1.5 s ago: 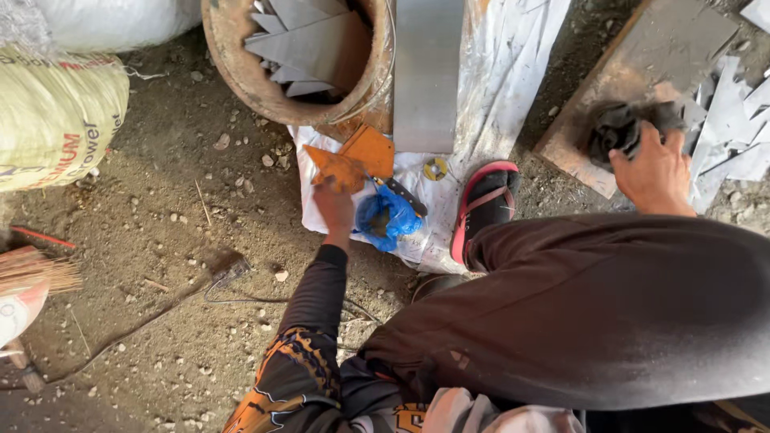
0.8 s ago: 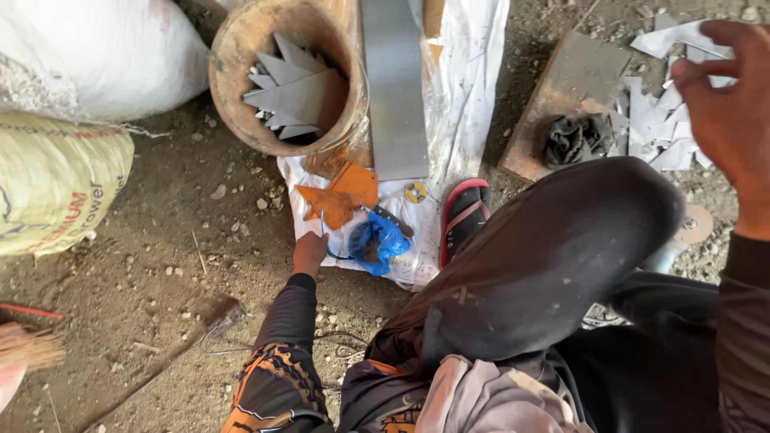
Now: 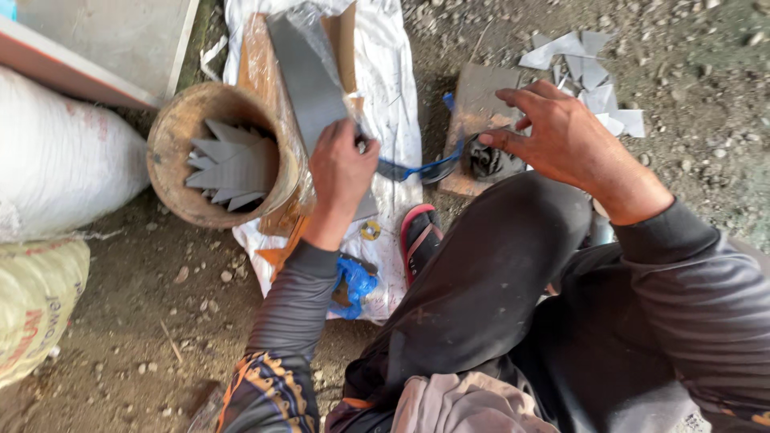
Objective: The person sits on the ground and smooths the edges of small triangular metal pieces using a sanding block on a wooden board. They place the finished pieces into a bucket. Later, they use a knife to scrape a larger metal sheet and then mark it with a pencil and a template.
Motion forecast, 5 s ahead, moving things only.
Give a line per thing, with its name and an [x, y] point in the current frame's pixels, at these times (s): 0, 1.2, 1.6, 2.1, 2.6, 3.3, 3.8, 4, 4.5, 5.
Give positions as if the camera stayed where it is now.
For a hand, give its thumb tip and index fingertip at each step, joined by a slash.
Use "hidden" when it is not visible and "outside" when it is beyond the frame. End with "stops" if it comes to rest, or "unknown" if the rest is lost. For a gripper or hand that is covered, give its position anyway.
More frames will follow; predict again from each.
blue-framed sunglasses: [415, 170] [586, 115] [570, 156] [516, 235] [508, 254] [519, 250] [478, 241] [476, 244] [477, 246] [487, 265]
left hand: [368, 139]/[356, 141] [386, 220]/[365, 229] [430, 362]/[453, 348] [456, 235]/[457, 213] [481, 253]/[482, 229] [464, 256]/[467, 241] [497, 301]/[494, 280] [479, 280]/[475, 242] [474, 276]/[489, 263] [435, 237]/[452, 240]
right hand: [485, 142]/[499, 94] [660, 162]/[676, 135] [651, 182]/[665, 178] [585, 320]/[608, 305] [566, 361]/[565, 347] [576, 337]/[603, 332] [541, 360]/[537, 325] [535, 364]/[529, 335] [542, 358]/[540, 333] [555, 370]/[543, 358]

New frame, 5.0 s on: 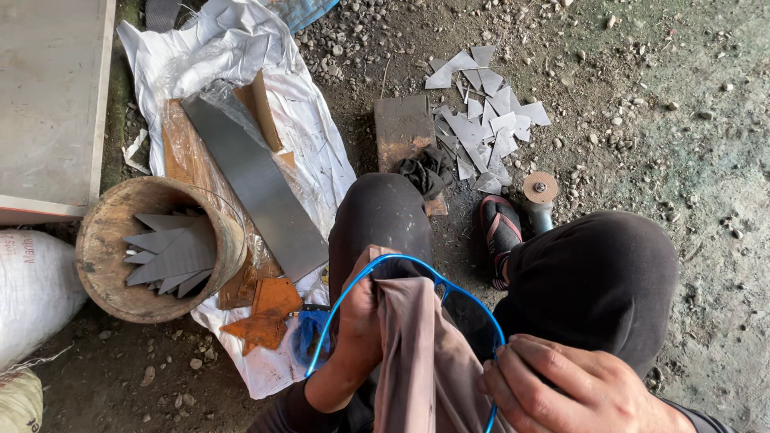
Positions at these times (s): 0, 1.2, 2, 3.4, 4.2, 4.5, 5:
blue-framed sunglasses: [438, 283] [546, 201] [327, 275] [261, 361] stops
long knife with black handle: hidden hidden [307, 320] [331, 297] [346, 242] [349, 247] [345, 255]
left hand: [383, 269]/[400, 267] [304, 290]/[317, 285] [260, 266]/[257, 270] [369, 297]/[371, 286] [305, 311]/[308, 310] [302, 322]/[309, 321] [302, 315]/[308, 314]
right hand: [509, 375]/[492, 367] [666, 203]/[675, 204] [363, 227]/[345, 192] [367, 273]/[370, 293] [381, 266]/[385, 269] [386, 270]/[391, 274] [384, 272]/[395, 268]

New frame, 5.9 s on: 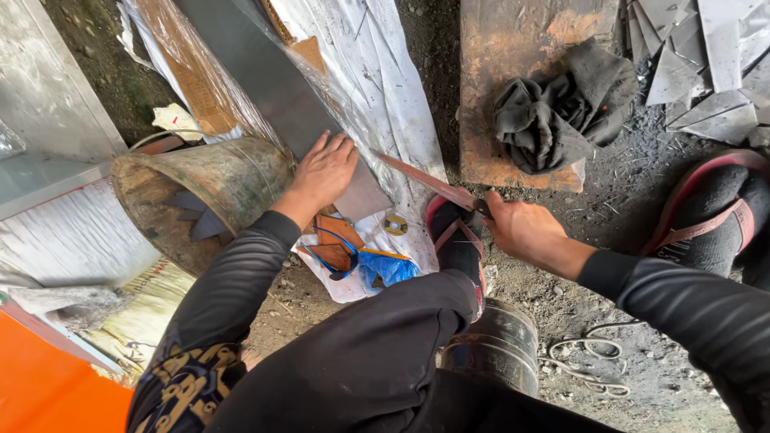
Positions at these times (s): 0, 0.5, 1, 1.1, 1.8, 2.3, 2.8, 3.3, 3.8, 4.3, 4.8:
long knife with black handle: [436, 184] [443, 185] [446, 183] [446, 183] [450, 178] [458, 217] [451, 119] [361, 92] [349, 12] [330, 99] [347, 104]
long rectangular metal sheet: [277, 90] [277, 90] [277, 90] [275, 101] [256, 102] [257, 96] [250, 95] [245, 100] [238, 89] [223, 75] [220, 71]
stack of long metal sheets: hidden hidden hidden hidden [305, 111] [310, 124] [312, 109] [311, 113] [303, 116] [289, 115] [290, 114]
left hand: [349, 164]/[353, 150] [360, 176]/[370, 165] [361, 190]/[369, 167] [359, 186]/[369, 166] [348, 172]/[350, 170] [343, 166]/[343, 168] [365, 196]/[366, 187] [371, 211]/[368, 188] [358, 225]/[358, 194] [338, 204]/[339, 198] [339, 200]/[342, 197]
right hand: [489, 222]/[499, 208] [490, 219]/[506, 211] [492, 219]/[509, 216] [492, 219]/[509, 216] [491, 222]/[511, 215] [506, 242]/[525, 231] [479, 175]/[507, 173] [400, 129]/[422, 127] [369, 40]/[384, 44] [368, 130]/[381, 127] [385, 138]/[405, 140]

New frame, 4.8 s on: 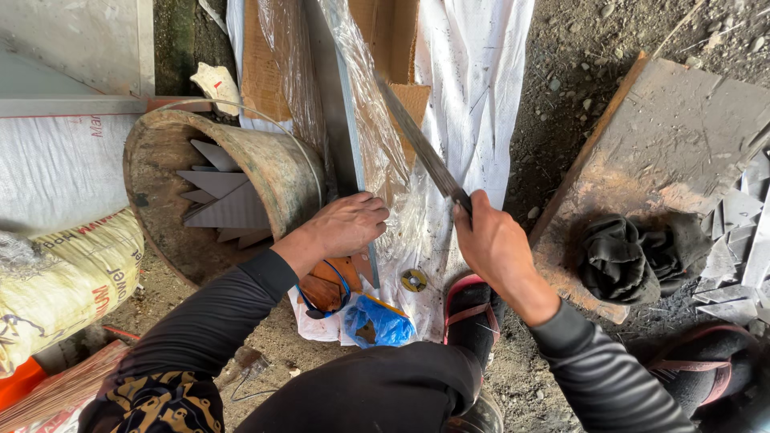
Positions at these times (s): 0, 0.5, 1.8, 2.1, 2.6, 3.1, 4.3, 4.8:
long knife with black handle: [423, 147] [508, 43] outside outside outside [421, 243] [437, 277] [432, 276]
long rectangular metal sheet: [340, 120] [339, 115] [339, 111] [347, 99] [350, 100] [366, 146] [388, 202] [388, 202]
stack of long metal sheets: [346, 120] [345, 113] [332, 113] [335, 102] [333, 106] [339, 179] hidden hidden
left hand: [368, 238]/[372, 234] [362, 248]/[371, 233] [367, 273]/[376, 244] [375, 267]/[384, 243] [380, 268]/[386, 243] [397, 256]/[417, 234] [407, 285]/[417, 290] [408, 284]/[418, 287]
right hand: [457, 210]/[475, 217] [530, 113]/[544, 119] [392, 76]/[399, 51] [463, 98]/[475, 86] outside/[406, 4] [509, 259]/[519, 249] [493, 261]/[477, 252] [490, 256]/[478, 247]

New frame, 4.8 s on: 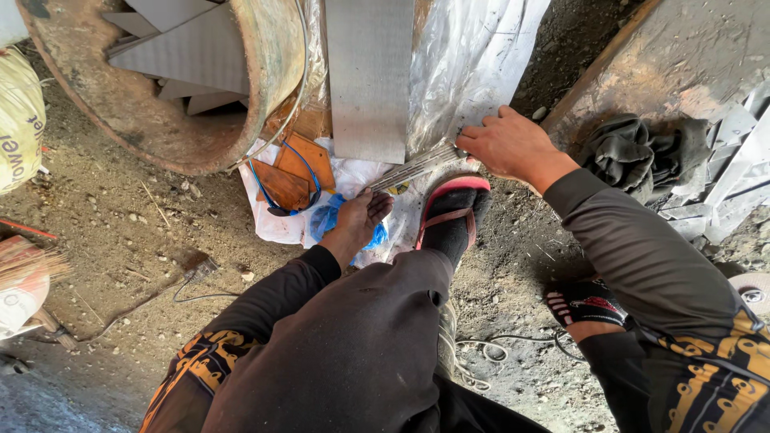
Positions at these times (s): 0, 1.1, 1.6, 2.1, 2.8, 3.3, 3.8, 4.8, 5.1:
long knife with black handle: [417, 168] [426, 139] [458, 62] outside stops
long rectangular metal sheet: [369, 72] [366, 67] [369, 63] [441, 13] hidden [502, 386] [543, 314] [501, 258] [499, 259]
dark crumpled rag: [644, 156] [644, 156] [644, 156] [644, 156] hidden outside [482, 422] [750, 274] outside
left hand: [369, 189]/[380, 193] [334, 172]/[365, 172] [338, 154]/[355, 152] [362, 158]/[372, 137] unknown
right hand: [480, 154]/[465, 145] [469, 149]/[465, 130] [494, 104]/[503, 92] [656, 169]/outside unknown

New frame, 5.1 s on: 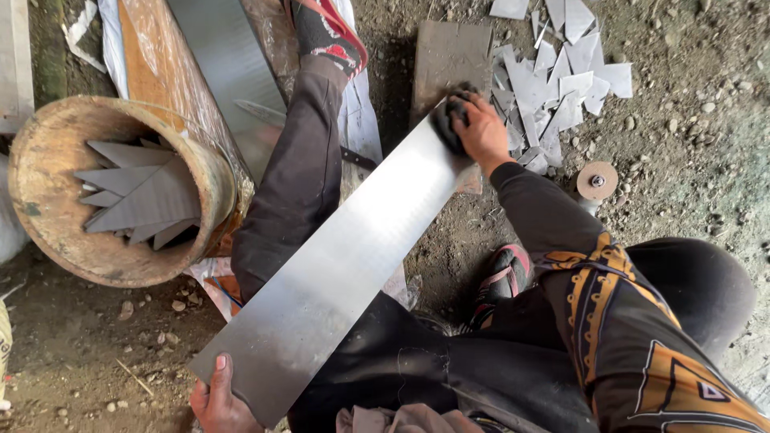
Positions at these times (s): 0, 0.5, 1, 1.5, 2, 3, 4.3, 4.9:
long rectangular metal sheet: [349, 255] [335, 265] [296, 335] [329, 301] [434, 99] [385, 159] stops
dark crumpled rag: [457, 118] [400, 199] [261, 333] [308, 346] [575, 172] [416, 214] [274, 198] [274, 198]
left hand: [223, 364]/[234, 355] [224, 344]/[241, 334] [129, 428]/[163, 343] [212, 347]/[202, 319] [362, 190]/[372, 179] [397, 217]/[401, 200] [296, 283]/[296, 278] [299, 294]/[297, 285]
right hand: [455, 120]/[457, 101] [389, 207]/[390, 185] [283, 376]/[233, 363] [316, 381]/[279, 358] [580, 169]/[580, 159] [437, 244]/[430, 193] [455, 267]/[449, 249] [450, 268]/[446, 249]

